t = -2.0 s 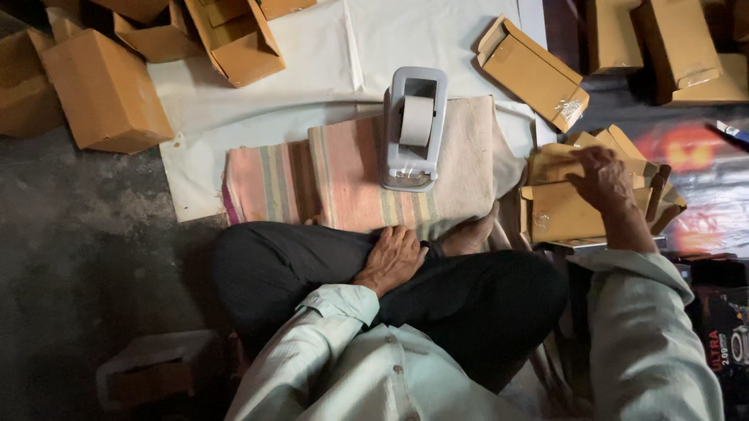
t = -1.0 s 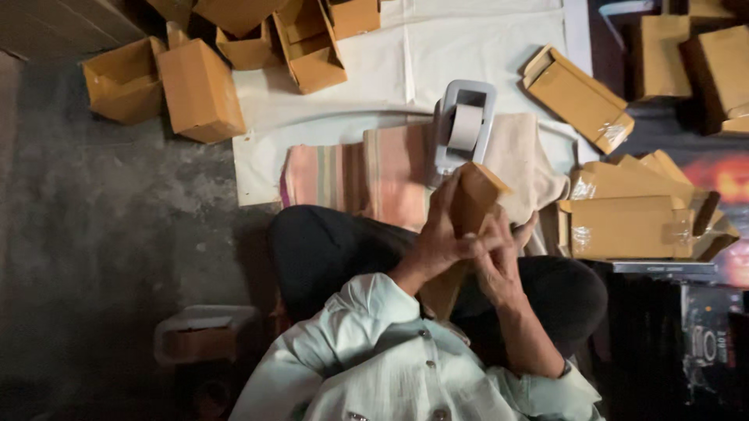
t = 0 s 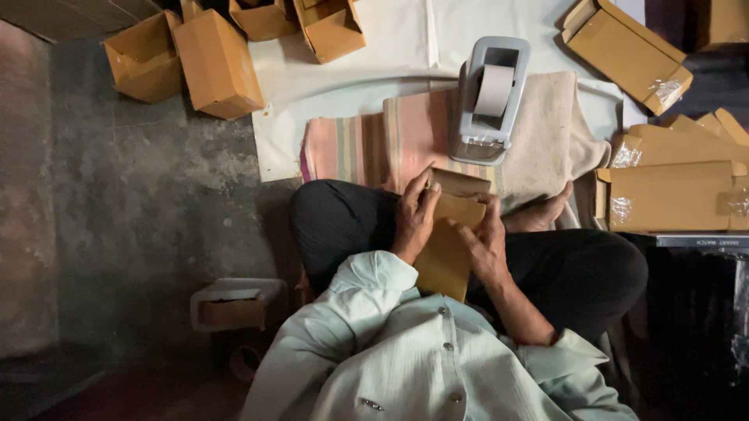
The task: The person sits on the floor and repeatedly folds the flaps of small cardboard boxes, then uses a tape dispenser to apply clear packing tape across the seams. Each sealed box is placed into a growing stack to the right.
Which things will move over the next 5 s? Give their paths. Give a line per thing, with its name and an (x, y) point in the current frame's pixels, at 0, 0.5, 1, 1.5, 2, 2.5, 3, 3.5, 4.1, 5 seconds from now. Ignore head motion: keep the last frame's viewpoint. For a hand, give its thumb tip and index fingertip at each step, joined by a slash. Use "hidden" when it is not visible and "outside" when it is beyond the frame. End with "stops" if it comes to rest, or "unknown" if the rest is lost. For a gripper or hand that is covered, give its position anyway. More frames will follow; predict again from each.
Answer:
small brown cardboard box: (448, 237) (451, 243) (470, 226) (469, 225) (470, 229) (467, 225) stops
left hand: (432, 188)/(426, 167) (441, 193)/(439, 191) (464, 165)/(461, 149) (469, 164)/(467, 158) (470, 173)/(464, 168) (473, 168)/(466, 162) (472, 168)/(469, 159) (469, 161)/(471, 158) (470, 164)/(471, 160) (475, 160)/(473, 158)
right hand: (453, 222)/(471, 197) (480, 201)/(485, 200) (507, 173)/(514, 158) (509, 176)/(504, 163) (507, 175)/(498, 174) (511, 167)/(520, 158) (496, 131)/(500, 130) (491, 163)/(490, 156) (499, 154)/(495, 161) (491, 171)/(516, 173)

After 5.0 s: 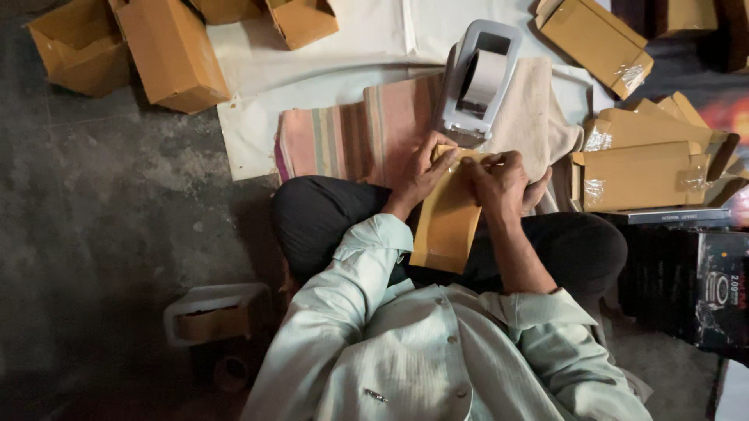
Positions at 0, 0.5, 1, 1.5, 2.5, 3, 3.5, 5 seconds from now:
small brown cardboard box: (449, 212) (448, 217) (455, 229) (450, 236) (445, 249) (445, 248) (442, 203) (460, 256)
left hand: (452, 150)/(450, 147) (436, 139)/(443, 142) (442, 130)/(459, 150) (461, 143)/(470, 160) (448, 183)/(453, 183) (463, 221)/(459, 193) (375, 155)/(370, 157) (462, 199)/(454, 201)
right hand: (468, 160)/(491, 162) (462, 162)/(459, 162) (473, 167)/(480, 161) (465, 175)/(466, 167) (449, 208)/(453, 193) (441, 233)/(453, 206) (548, 227)/(522, 189) (490, 226)/(503, 201)

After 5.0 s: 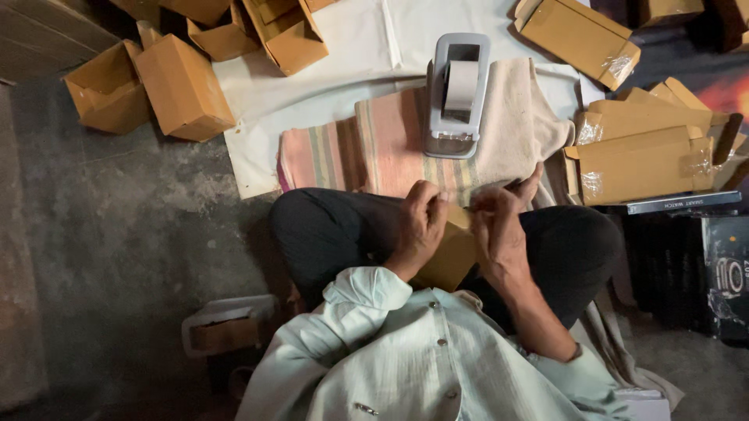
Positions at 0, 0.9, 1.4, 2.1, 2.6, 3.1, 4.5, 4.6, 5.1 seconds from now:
small brown cardboard box: (451, 248) (473, 202) (457, 219) (456, 202) (446, 192) (453, 192) (442, 194) stops
left hand: (448, 193)/(442, 196) (429, 195)/(411, 164) (503, 252)/(492, 176) (439, 238)/(433, 169) (423, 188)/(407, 157) (459, 225)/(453, 167) (430, 167)/(414, 163) (430, 156)/(415, 160) (423, 185)/(407, 173)
right hand: (477, 216)/(487, 190) (538, 183)/(533, 155) (504, 188)/(506, 169) (496, 181)/(503, 167) (491, 174)/(486, 162) (487, 175)/(486, 167) (481, 166)/(480, 160) (481, 166)/(480, 165) (476, 170)/(476, 165)

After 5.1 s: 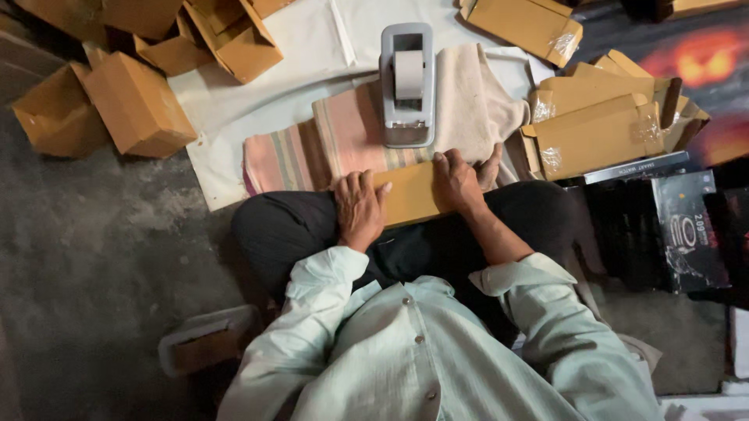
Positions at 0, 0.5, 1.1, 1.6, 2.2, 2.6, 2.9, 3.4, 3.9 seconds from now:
small brown cardboard box: (593, 138) (593, 138) (593, 138) (582, 128) (385, 226) (389, 220) (400, 229) (403, 242) (407, 229)
left hand: (388, 184)/(372, 174) (360, 155)/(362, 174) (396, 197)/(377, 196) (397, 200)/(377, 201) (371, 168)/(366, 137) (377, 169)/(353, 140) (382, 173)/(374, 166) (389, 189)/(376, 177) (398, 176)/(381, 165)
right hand: (439, 164)/(440, 159) (442, 178)/(438, 174) (552, 131)/(555, 112) (575, 117)/(569, 112) (432, 177)/(458, 134) (414, 172)/(426, 132) (415, 178)/(418, 171) (424, 177)/(425, 175) (415, 177)/(421, 163)

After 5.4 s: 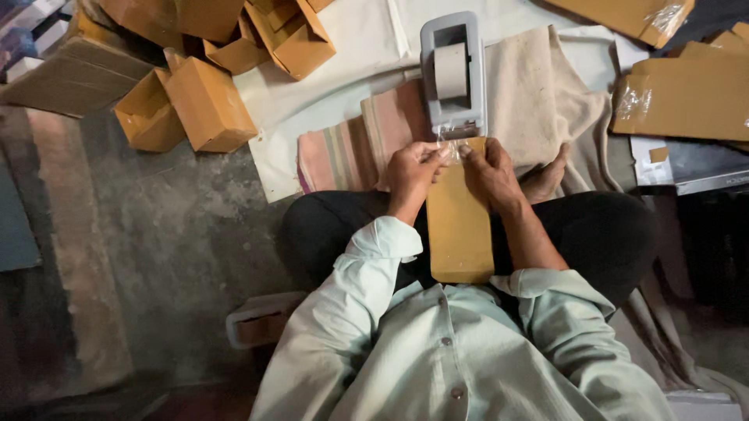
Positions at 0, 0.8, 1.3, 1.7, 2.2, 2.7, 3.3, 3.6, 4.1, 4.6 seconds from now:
small brown cardboard box: (459, 212) (457, 208) (461, 211) (462, 226) (462, 232) (455, 241) (453, 256) (433, 235) (442, 205) (514, 191)
left hand: (446, 150)/(441, 146) (448, 153)/(416, 148) (439, 155)/(435, 145) (410, 126)/(460, 141) (459, 140)/(459, 153) (444, 167)/(441, 151) (471, 235)/(446, 219) (396, 192)/(385, 189) (367, 188)/(373, 184) (489, 242)/(451, 141)
right hand: (467, 150)/(469, 149) (465, 146)/(471, 140) (458, 146)/(458, 142) (456, 161)/(459, 158) (455, 164)/(458, 161) (446, 194)/(475, 163) (441, 252)/(485, 174) (465, 241)/(482, 188) (511, 208)/(515, 193) (586, 170)/(575, 169)

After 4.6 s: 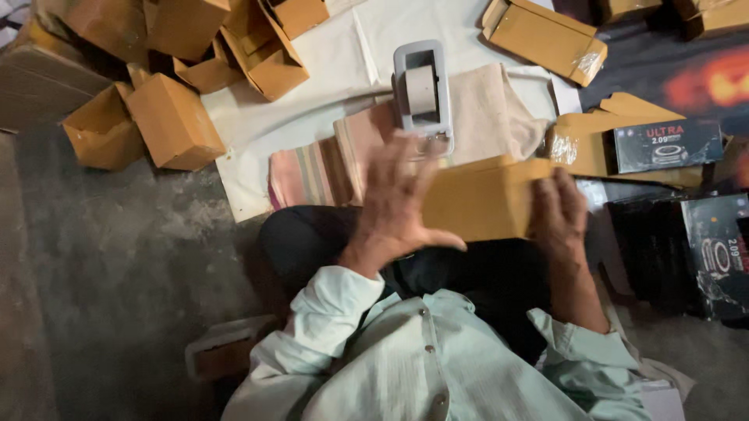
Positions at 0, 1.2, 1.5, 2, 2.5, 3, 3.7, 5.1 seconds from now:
small brown cardboard box: (480, 201) (428, 231) (429, 230) (423, 231) (433, 221) (423, 217) (425, 216) hidden
left hand: (464, 241)/(431, 144) (447, 193)/(439, 177) (449, 196)/(442, 176) (417, 205)/(398, 176) (410, 206)/(388, 195) (376, 193)/(377, 194) (375, 190)/(375, 192) (445, 224)/(424, 221)
right hand: (538, 181)/(530, 180) (468, 208)/(471, 207) (466, 210)/(474, 206) (452, 214)/(459, 179) (473, 196)/(480, 179) (464, 189)/(466, 178) (462, 192)/(466, 178) (516, 157)/(523, 154)

